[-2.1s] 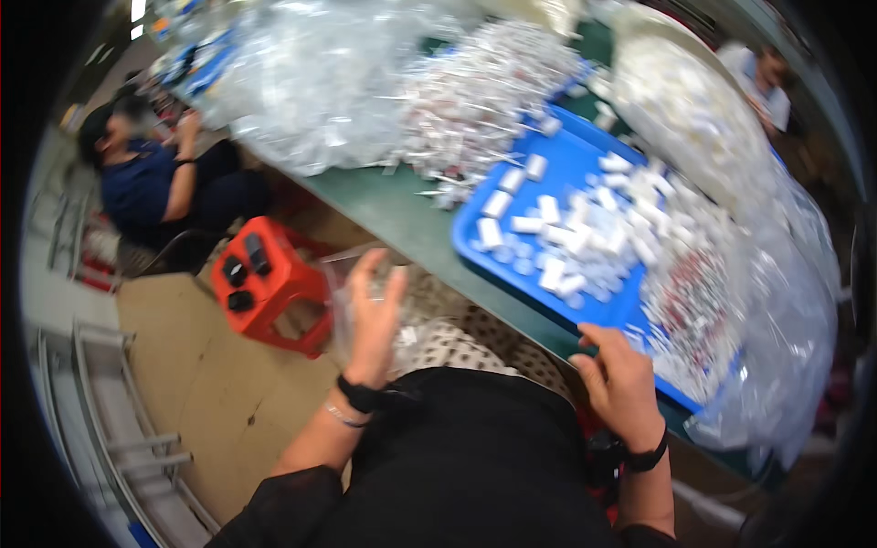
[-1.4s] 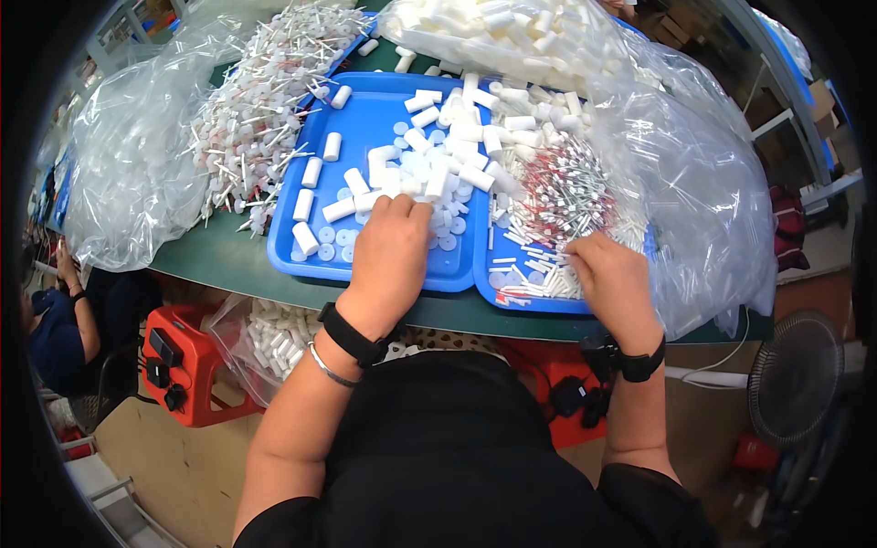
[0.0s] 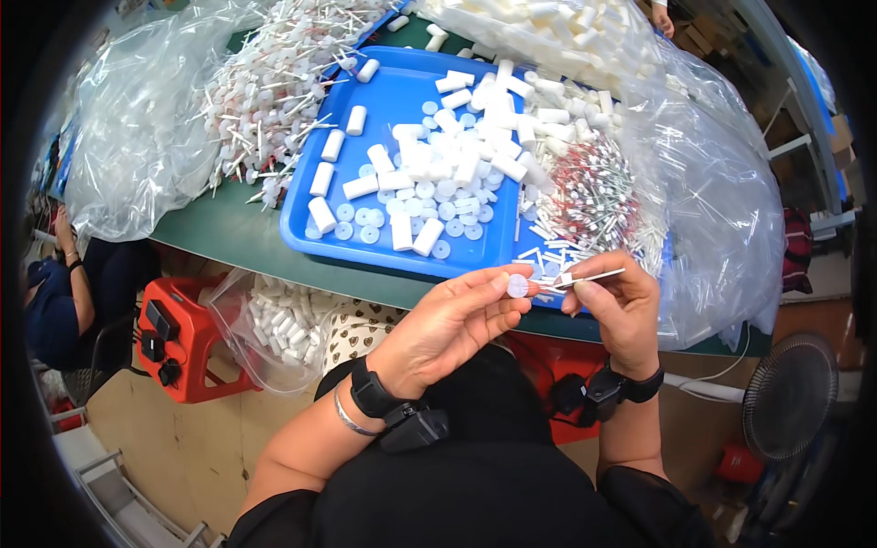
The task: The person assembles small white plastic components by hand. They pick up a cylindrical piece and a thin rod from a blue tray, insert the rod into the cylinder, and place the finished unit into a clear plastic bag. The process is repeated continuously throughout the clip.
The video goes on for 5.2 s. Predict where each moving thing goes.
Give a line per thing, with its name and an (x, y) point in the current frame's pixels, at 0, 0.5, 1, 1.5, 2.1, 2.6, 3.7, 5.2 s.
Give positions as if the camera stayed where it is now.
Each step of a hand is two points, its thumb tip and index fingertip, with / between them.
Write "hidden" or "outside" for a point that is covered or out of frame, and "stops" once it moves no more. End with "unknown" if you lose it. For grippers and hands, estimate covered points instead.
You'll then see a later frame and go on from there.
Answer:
translucent plastic disc: (517, 286) (512, 284) (508, 281) (512, 288) (479, 274) (470, 261) (459, 253) (410, 246)
thin wire rod with white plug: (581, 278) (568, 277) (565, 283) (528, 287) (502, 292) (497, 273) (486, 265) (430, 254)
thin white sleeve tube: hidden hidden hidden hidden hidden (524, 263) (527, 273) (454, 267)
left hand: (501, 278)/(526, 269) (493, 275)/(518, 271) (494, 274)/(509, 266) (499, 283)/(514, 276) (468, 270)/(492, 274) (457, 258)/(480, 248) (444, 250)/(467, 241) (392, 249)/(422, 231)
right hand: (581, 284)/(576, 271) (565, 285)/(560, 272) (563, 291)/(560, 281) (543, 302)/(543, 290) (545, 274)/(536, 261) (542, 271)/(546, 265) (537, 286)/(541, 275) (452, 239)/(443, 231)

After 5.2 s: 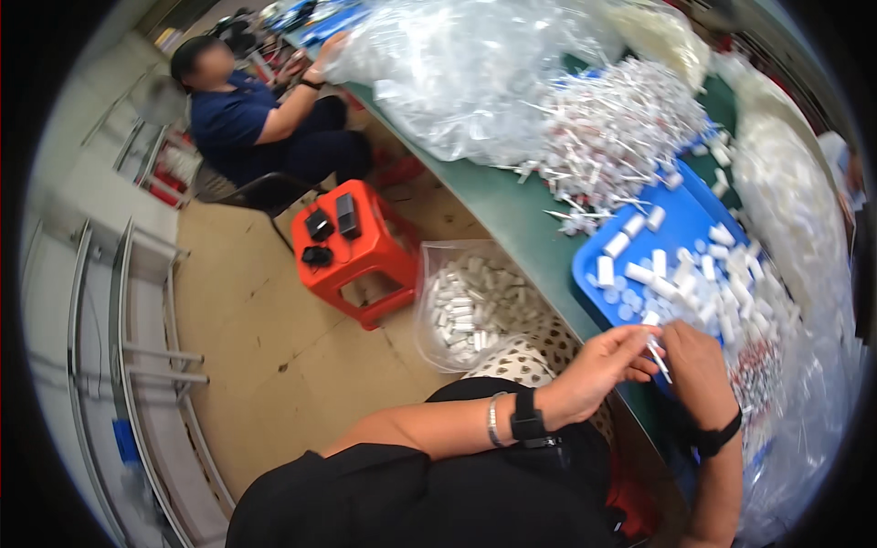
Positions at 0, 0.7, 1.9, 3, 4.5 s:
translucent plastic disc: (648, 338) (665, 355) hidden hidden hidden
thin wire rod with white plug: (656, 353) (669, 374) hidden hidden hidden
thin white sleeve tube: (665, 373) (673, 396) hidden hidden hidden
white plastic cylinder: hidden (672, 373) (675, 402) (671, 419) (647, 383)
left hand: (641, 334)/(658, 333) (663, 349)/(674, 357) (681, 385)/(679, 396) (678, 403)/(694, 392) (645, 351)/(665, 358)
right hand: (668, 352)/(667, 342) (674, 384)/(672, 369) (781, 435)/(792, 419) (658, 424)/(677, 404) (660, 383)/(637, 388)

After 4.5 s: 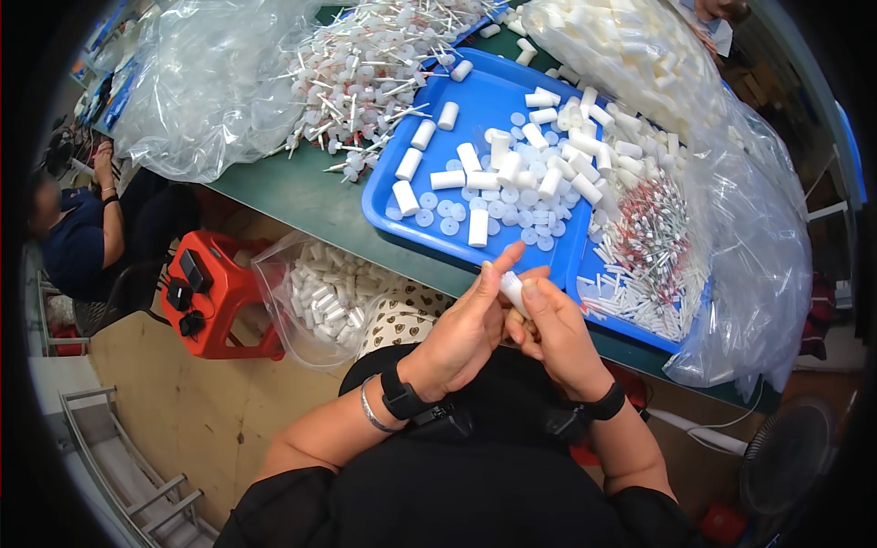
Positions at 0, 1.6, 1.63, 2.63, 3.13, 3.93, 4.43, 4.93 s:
translucent plastic disc: hidden (555, 245) (555, 245) (577, 286) (569, 290) (558, 277) (570, 288) (548, 266)
thin wire rod with white plug: hidden (685, 293) (687, 293) (601, 294) (579, 288) (589, 304) (580, 293) (573, 289)
left hand: (488, 260)/(528, 253) (542, 246)/(541, 242) (553, 248)/(551, 246) (567, 288)/(577, 283) (560, 291)/(568, 294) (548, 270)/(562, 265) (558, 285)/(575, 286) (537, 259)/(551, 260)
right hand: (529, 284)/(506, 300) (671, 298)/(676, 285) (672, 295)/(675, 284) (590, 298)/(598, 291) (582, 308)/(585, 290) (597, 313)/(603, 305) (580, 307)/(586, 302) (608, 263)/(610, 258)

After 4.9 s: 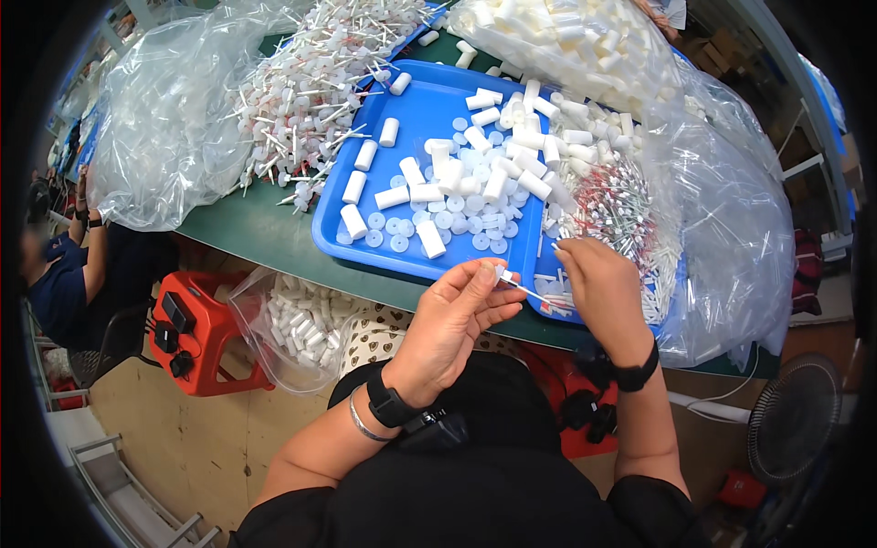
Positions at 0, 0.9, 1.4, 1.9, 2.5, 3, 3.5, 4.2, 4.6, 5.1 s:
translucent plastic disc: (499, 271) (489, 265) (509, 278) (480, 264) (501, 273) hidden hidden hidden hidden hidden
thin wire rod with white plug: (528, 290) (515, 276) (521, 284) (497, 276) (516, 288) hidden hidden hidden hidden hidden
thin white sleeve tube: hidden (544, 284) (528, 290) (516, 289) (530, 300) hidden hidden hidden hidden hidden
white plastic cylinder: (534, 185) (534, 185) (534, 185) (533, 185) (515, 285) (507, 291) (492, 301) (483, 272) (493, 283) (515, 299)
left hand: (486, 266)/(502, 265) (479, 261)/(495, 255) (504, 281)/(515, 257) (471, 259)/(491, 250) (489, 273)/(509, 268) (500, 286)/(510, 262) (514, 308)/(508, 281) (481, 262)/(494, 257) (500, 294)/(506, 267) (491, 278)/(519, 256)
right hand: (566, 257)/(567, 252) (553, 299)/(560, 289) (535, 280)/(526, 307) (542, 197)/(546, 188) (528, 306)/(529, 293) (519, 300)/(521, 288) (557, 170)/(569, 163) (540, 297)/(546, 271) (530, 305)/(536, 280) (508, 310)/(515, 284)

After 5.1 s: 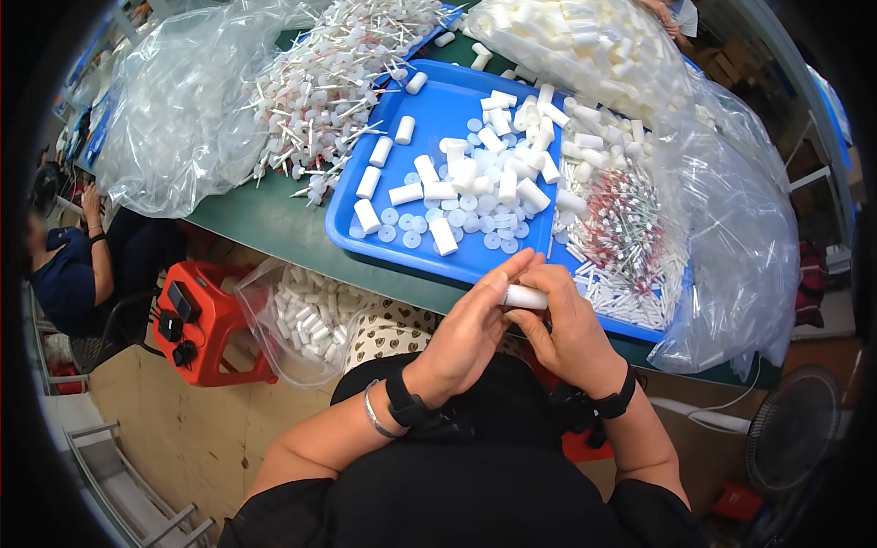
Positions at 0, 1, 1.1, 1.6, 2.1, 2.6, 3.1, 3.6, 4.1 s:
white plastic cylinder: (525, 297) (500, 301) (494, 308) (520, 298) (508, 294) (481, 299) (477, 306) (468, 311) (462, 307)
left hand: (502, 276)/(529, 256) (487, 269)/(528, 260) (486, 273)/(526, 264) (508, 263)/(543, 257) (498, 258)/(533, 244) (461, 262)/(514, 256) (459, 260)/(513, 255) (450, 268)/(499, 255) (443, 269)/(495, 256)
right hand: (517, 308)/(525, 282) (501, 310)/(506, 288) (497, 313)/(498, 302) (522, 305)/(533, 287) (507, 303)/(513, 278) (476, 303)/(486, 287) (498, 290)/(474, 327) (492, 295)/(465, 330) (464, 313)/(463, 306)

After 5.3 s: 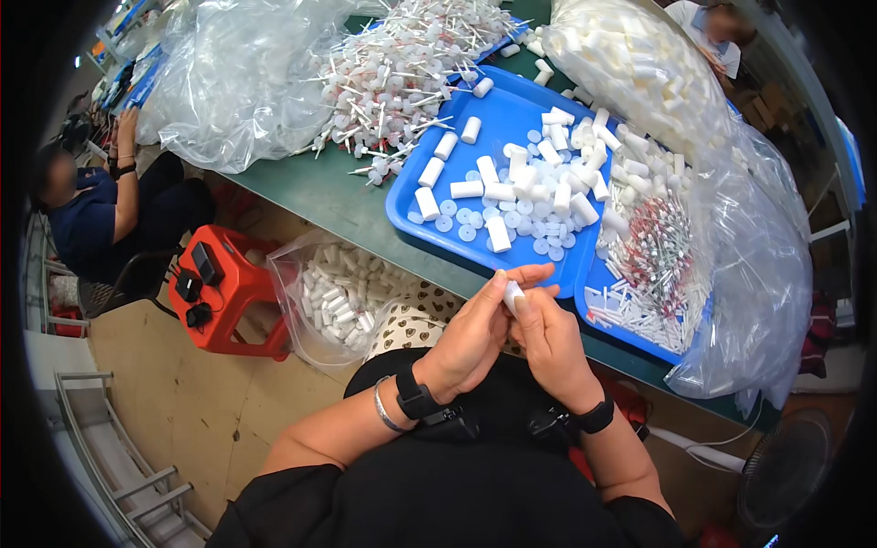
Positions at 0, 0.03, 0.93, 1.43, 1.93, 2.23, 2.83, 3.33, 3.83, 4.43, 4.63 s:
translucent plastic disc: hidden hidden hidden hidden (577, 300) (576, 299) (574, 298) (575, 297) (559, 284) (549, 272) (545, 262)
thin wire rod with white plug: hidden hidden hidden (692, 302) (644, 300) (624, 295) (601, 302) (584, 301) (567, 300) (572, 294) (567, 282)
left hand: (503, 269)/(548, 273) (501, 269)/(546, 274) (524, 261)/(529, 247) (537, 247)/(545, 235) (575, 295)/(581, 282) (566, 290)/(578, 286) (565, 290)/(571, 285) (565, 292)/(574, 288) (545, 277)/(560, 284) (542, 264)/(557, 264) (534, 255)/(549, 254)
right hand: (521, 301)/(509, 307) (518, 302)/(511, 303) (663, 302)/(670, 302) (699, 313)/(705, 311) (619, 308)/(620, 296) (596, 303)/(602, 291) (581, 311)/(588, 292) (589, 314)/(591, 309) (588, 307)/(586, 293) (614, 281)/(616, 282) (611, 282)/(614, 279)

